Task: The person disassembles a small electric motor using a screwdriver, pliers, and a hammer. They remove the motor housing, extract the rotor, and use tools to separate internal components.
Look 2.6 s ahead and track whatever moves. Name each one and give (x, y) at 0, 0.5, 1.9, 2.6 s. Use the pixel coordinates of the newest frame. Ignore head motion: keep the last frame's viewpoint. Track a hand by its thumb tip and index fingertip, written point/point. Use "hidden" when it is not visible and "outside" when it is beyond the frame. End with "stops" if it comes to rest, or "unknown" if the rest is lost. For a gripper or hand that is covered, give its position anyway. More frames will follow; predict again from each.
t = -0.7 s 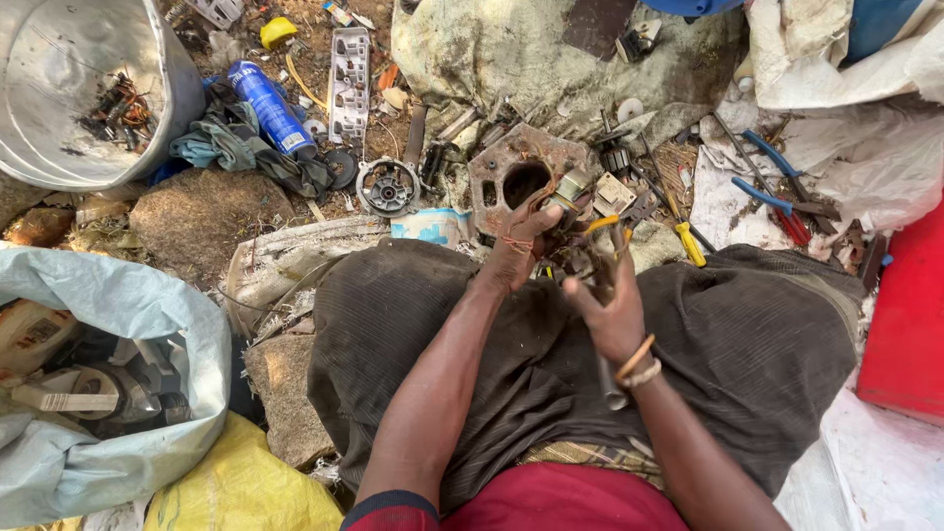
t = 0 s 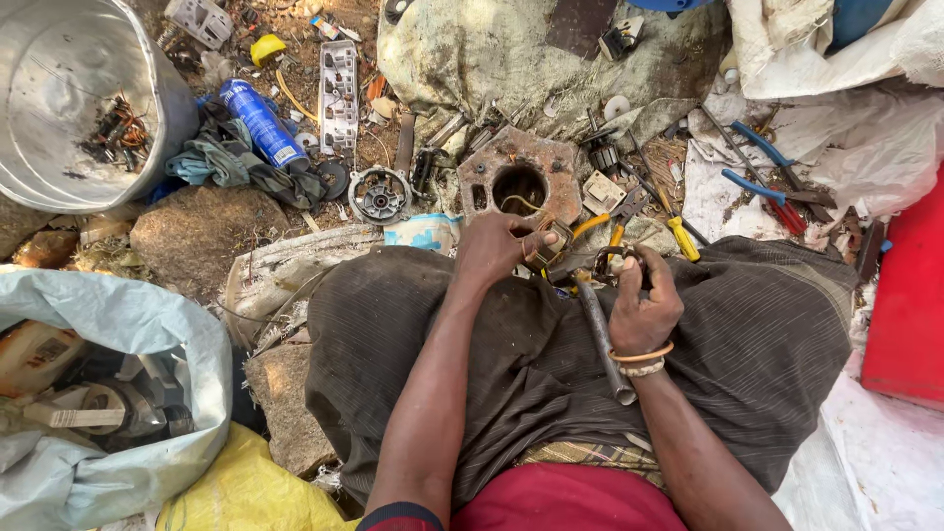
small metal motor housing: (547, 240) (562, 214) (653, 182) (653, 182)
small dark motor rotor: (618, 263) (612, 217) hidden (601, 237)
left hand: (545, 242)/(530, 232) (521, 224)/(529, 208) (481, 199)/(473, 177) (591, 274)/(574, 221)
right hand: (632, 256)/(640, 243) (601, 200)/(610, 184) outside (642, 223)/(618, 201)

